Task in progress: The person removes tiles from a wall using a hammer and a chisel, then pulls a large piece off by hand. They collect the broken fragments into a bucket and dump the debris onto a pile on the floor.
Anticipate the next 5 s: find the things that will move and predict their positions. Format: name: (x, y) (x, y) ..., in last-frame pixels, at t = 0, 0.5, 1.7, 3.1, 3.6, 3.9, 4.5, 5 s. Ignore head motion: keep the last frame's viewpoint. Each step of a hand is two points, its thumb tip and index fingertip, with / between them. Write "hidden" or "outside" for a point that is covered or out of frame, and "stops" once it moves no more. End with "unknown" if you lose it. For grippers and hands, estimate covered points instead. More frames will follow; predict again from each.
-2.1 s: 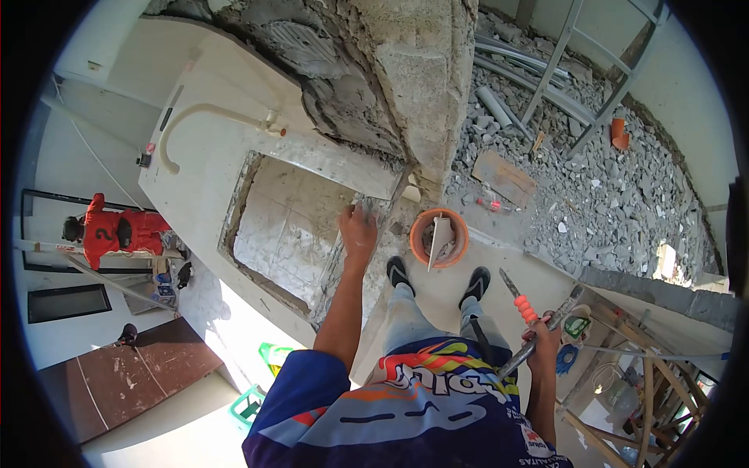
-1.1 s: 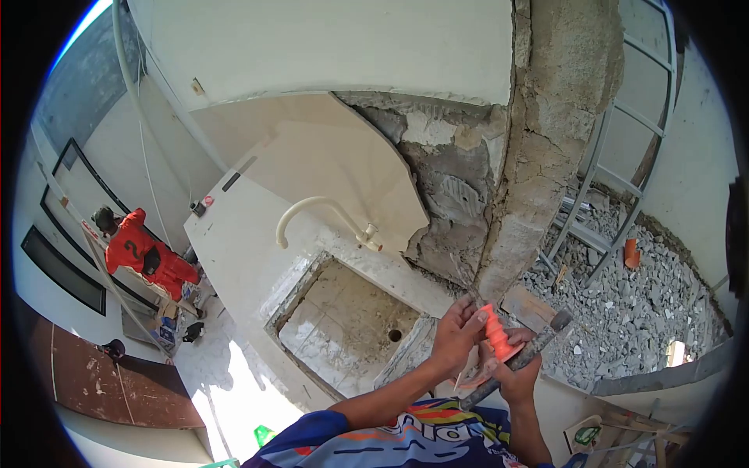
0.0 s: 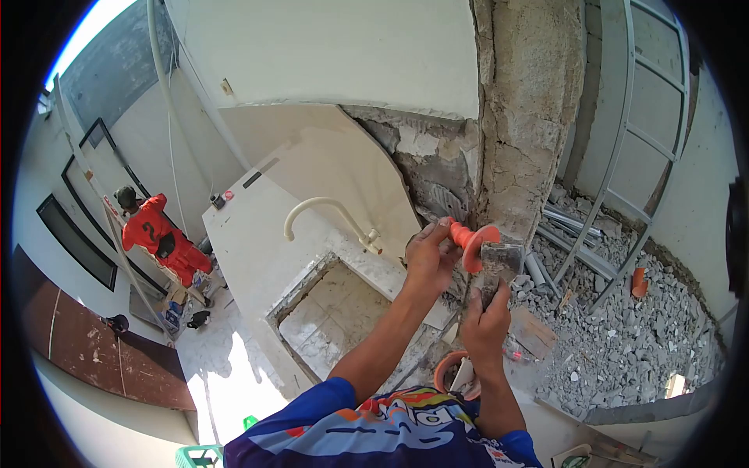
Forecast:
chisel with orange grip and guard: (463, 238) (463, 238) (454, 231) (453, 231) (451, 232) (449, 230) (445, 235) (441, 239)
metal-handled hammer: (491, 278) (495, 274) (482, 262) (482, 259) (477, 263) (483, 259) (475, 268) (468, 273)
left hand: (443, 220)/(449, 220) (442, 220)/(448, 221) (354, 123)/(311, 119) (442, 370)/(439, 369) (454, 365)/(455, 357) (366, 219)/(370, 216) (405, 169)/(359, 154) (404, 167)/(358, 155)
right hand: (482, 292)/(498, 279) (484, 283)/(505, 270) (462, 241)/(498, 227) (465, 240)/(492, 228) (463, 235)/(487, 226) (453, 239)/(486, 229) (446, 246)/(479, 236) (441, 251)/(475, 240)

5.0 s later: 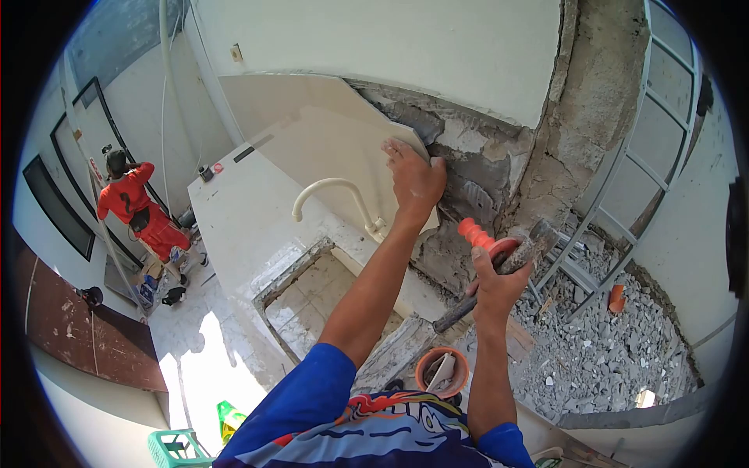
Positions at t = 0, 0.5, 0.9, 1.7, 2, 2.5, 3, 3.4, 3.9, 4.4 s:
chisel with orange grip and guard: (477, 236) (475, 237) (468, 240) (472, 239) (461, 244) (474, 230) (433, 242) (473, 262) (448, 351) (396, 362)
metal-handled hammer: (501, 271) (499, 274) (487, 282) (490, 280) (479, 287) (496, 268) (454, 279) (485, 304) (478, 356) (419, 356)
large beige tile: (369, 152) (357, 152) (348, 157) (345, 155) (344, 154) (347, 159) (337, 173) (337, 169) (352, 158) (381, 178)
right hand: (479, 248)/(508, 241) (477, 251)/(510, 239) (472, 254)/(502, 242) (472, 255)/(503, 241) (459, 262)/(494, 246) (488, 241)/(506, 232) (428, 259)/(460, 244) (475, 283)/(506, 270) (466, 357)/(474, 339) (399, 348)/(402, 346)

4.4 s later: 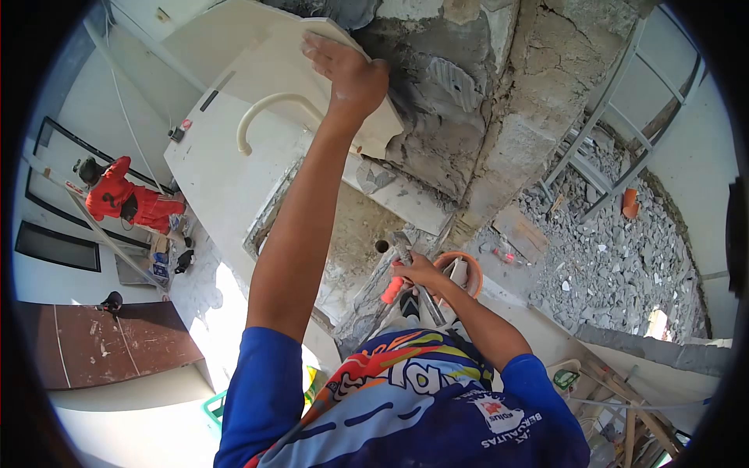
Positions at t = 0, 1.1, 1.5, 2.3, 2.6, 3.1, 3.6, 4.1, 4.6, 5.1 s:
metal-handled hammer: (418, 278) (403, 226) (397, 198) (382, 190) (362, 216) (372, 188) (421, 223) (428, 220) (424, 229) (424, 229)
large beige tile: (314, 80) (312, 77) (322, 75) (335, 68) (336, 69) (333, 69) (325, 65) (315, 61) (284, 62) (271, 62)
left hand: (380, 63)/(307, 40) (381, 62)/(308, 41) (388, 58)/(315, 39) (385, 58)/(317, 37) (384, 55)/(320, 34) (384, 56)/(318, 32) (386, 56)/(318, 31) (390, 59)/(321, 33) (390, 60)/(313, 36) (384, 61)/(305, 35)
right hand: (393, 272)/(398, 268) (392, 235)/(402, 223) (393, 204)/(393, 196) (372, 198)/(376, 194) (369, 227)/(374, 220) (382, 211)/(386, 201) (422, 237)/(428, 229) (425, 216)/(437, 204) (390, 107)/(399, 78) (367, 91)/(380, 69)

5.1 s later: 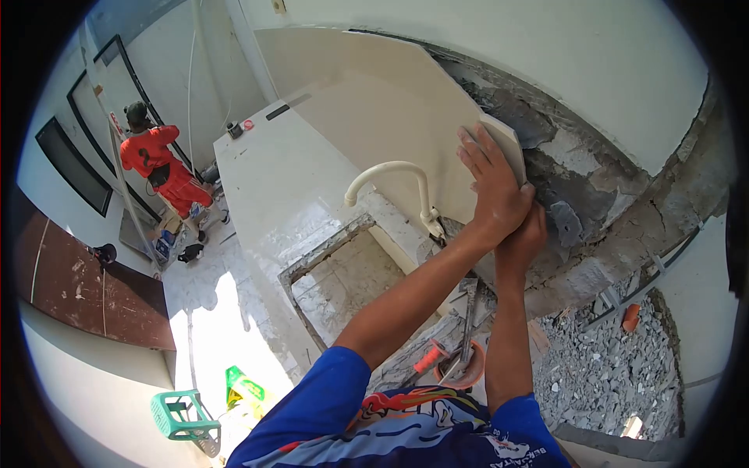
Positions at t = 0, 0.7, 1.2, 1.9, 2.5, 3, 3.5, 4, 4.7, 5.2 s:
large beige tile: (427, 135) (408, 128) (411, 130) (412, 127) (415, 126) (413, 134) hidden hidden (593, 426) (478, 415)
left hand: (523, 185)/(474, 131) (513, 193)/(454, 139) (310, 45)/(318, 58) (324, 42)/(341, 59) (324, 33)/(339, 51) (319, 46)/(339, 55) unknown
right hand: (500, 204)/(520, 191) (485, 206)/(498, 207) (476, 196)/(485, 197) (475, 204)/(488, 200) (475, 209)/(487, 204) (474, 214)/(484, 207) unknown

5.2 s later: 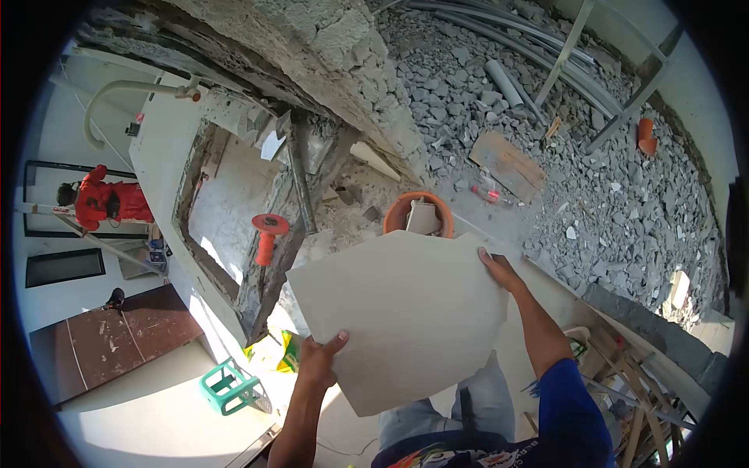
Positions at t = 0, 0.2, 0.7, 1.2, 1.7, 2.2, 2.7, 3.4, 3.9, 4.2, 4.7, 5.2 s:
metal-handled hammer: (297, 173) (297, 173) (297, 173) (297, 173) (297, 177) (404, 209) (431, 245) (427, 249) (444, 251) (463, 263) (429, 239) (420, 237)
large beige tile: (398, 310) (385, 307) (383, 260) (394, 274) (373, 307) (374, 281) (362, 301) (360, 316) (356, 300) (365, 268) (373, 263) (374, 272)
left hand: (347, 335)/(343, 326) (367, 328)/(360, 321) (370, 280)/(361, 274) (375, 308)/(369, 304) (370, 329)/(364, 326) (368, 302)/(360, 297) (346, 328)/(337, 323) (341, 346)/(332, 346) (337, 330)/(329, 325) (346, 296)/(340, 290) (362, 291)/(355, 289) (369, 295)/(363, 294)
right hand: (479, 252)/(480, 258) (460, 252)/(465, 254) (492, 331)/(494, 335) (272, 290)/(262, 277) (289, 191)/(302, 167) (410, 249)/(407, 222) (426, 242)/(426, 244) (421, 248)/(424, 252) (438, 259)/(441, 265) (456, 278)/(464, 278) (430, 242)/(438, 237) (419, 241)/(427, 244)

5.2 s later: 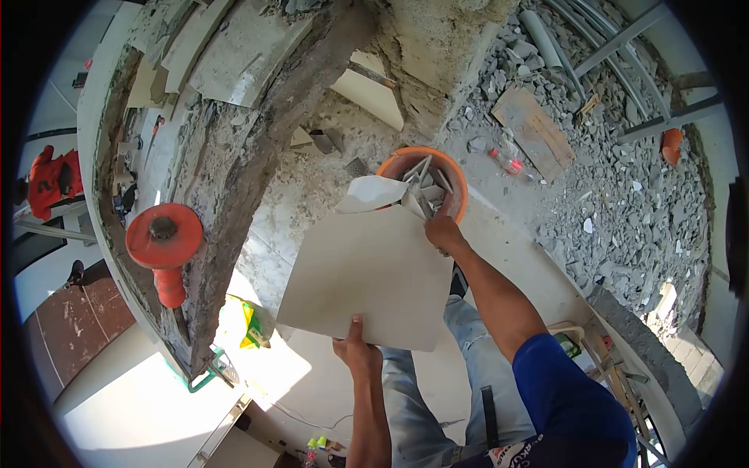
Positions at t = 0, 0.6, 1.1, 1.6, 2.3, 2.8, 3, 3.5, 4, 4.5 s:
metal-handled hammer: (428, 214) (470, 204) (454, 191) (441, 206) (479, 210) (435, 213) (436, 206) (497, 260) (517, 226) (496, 174)
large beige tile: (365, 275) (362, 260) (380, 246) (374, 240) (365, 216) (359, 282) (354, 297) (363, 316) (360, 325) (364, 304)
long narrow tile shard: hidden hidden hidden hidden (438, 231) (438, 231) (438, 231) (438, 231) (455, 220) (457, 191)
left hand: (358, 317)/(346, 307) (354, 298)/(341, 288) (385, 283)/(372, 276) (377, 270)/(364, 264) (377, 252)/(362, 241) (362, 318)/(348, 306) (362, 335)/(349, 322) (371, 349)/(358, 338) (370, 362)/(356, 349) (374, 346)/(360, 332)
right hand: (427, 222)/(437, 226) (468, 235)/(475, 230) (457, 221)/(467, 212) (451, 234)/(458, 224) (471, 239)/(477, 238) (459, 242)/(462, 227) (455, 226)/(456, 218) (473, 265)/(481, 269) (482, 236)/(496, 234) (484, 203)/(491, 195)

